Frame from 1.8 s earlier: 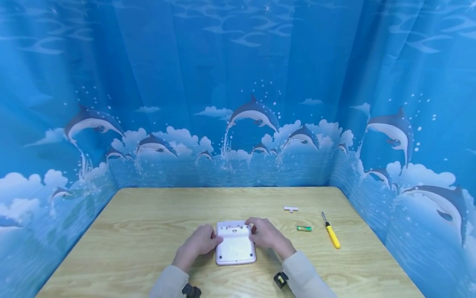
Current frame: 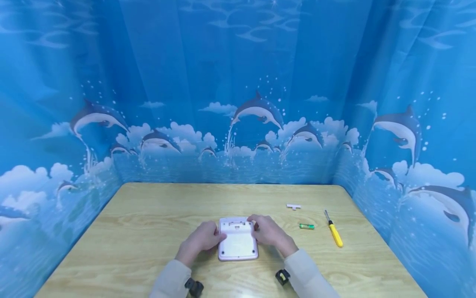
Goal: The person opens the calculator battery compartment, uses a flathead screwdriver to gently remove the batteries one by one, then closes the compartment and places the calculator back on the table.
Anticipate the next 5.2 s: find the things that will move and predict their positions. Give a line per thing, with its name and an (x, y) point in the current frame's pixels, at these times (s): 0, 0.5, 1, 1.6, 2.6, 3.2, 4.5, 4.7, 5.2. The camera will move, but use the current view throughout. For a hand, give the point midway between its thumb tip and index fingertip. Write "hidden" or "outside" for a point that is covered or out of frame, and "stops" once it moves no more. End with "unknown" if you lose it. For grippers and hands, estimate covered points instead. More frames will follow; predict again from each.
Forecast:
white and pink calculator: (238, 238) (238, 233) (237, 231) (236, 225) (240, 217) stops
left hand: (222, 241) (225, 231) (226, 229) (227, 218) (234, 219) (242, 224) stops
right hand: (249, 228) (250, 227) (248, 227) (247, 227) (250, 207) (251, 206) (279, 204) (286, 204) (290, 205)

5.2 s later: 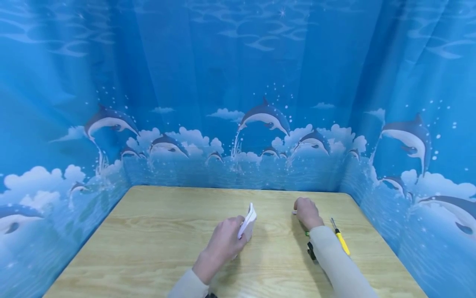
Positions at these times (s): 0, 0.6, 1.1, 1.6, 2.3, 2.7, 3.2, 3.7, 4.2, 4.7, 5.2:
white and pink calculator: (248, 222) (245, 225) (242, 228) stops
small white battery cover: (295, 213) (290, 213) (274, 213) (254, 213) (251, 219) stops
left hand: (245, 231) (241, 229) (237, 225) stops
right hand: (296, 211) (290, 216) (284, 216) (253, 214) (245, 216) stops

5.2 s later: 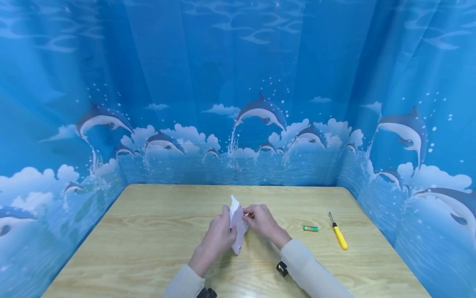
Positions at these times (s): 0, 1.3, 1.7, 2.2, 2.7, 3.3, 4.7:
white and pink calculator: (237, 225) (237, 224) (238, 225) (237, 224) (233, 223) (239, 223) (249, 229)
right hand: (241, 215) (241, 217) (241, 216) (240, 217) (234, 220) (241, 207) (258, 213)

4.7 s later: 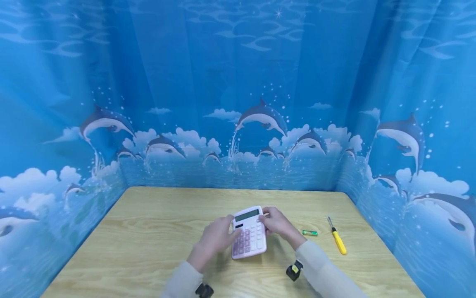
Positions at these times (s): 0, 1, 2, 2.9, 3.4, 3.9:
left hand: (238, 227) (224, 224) (225, 231) (226, 228) (225, 226) unknown
right hand: (258, 217) (255, 218) (254, 231) (255, 225) (254, 224) unknown

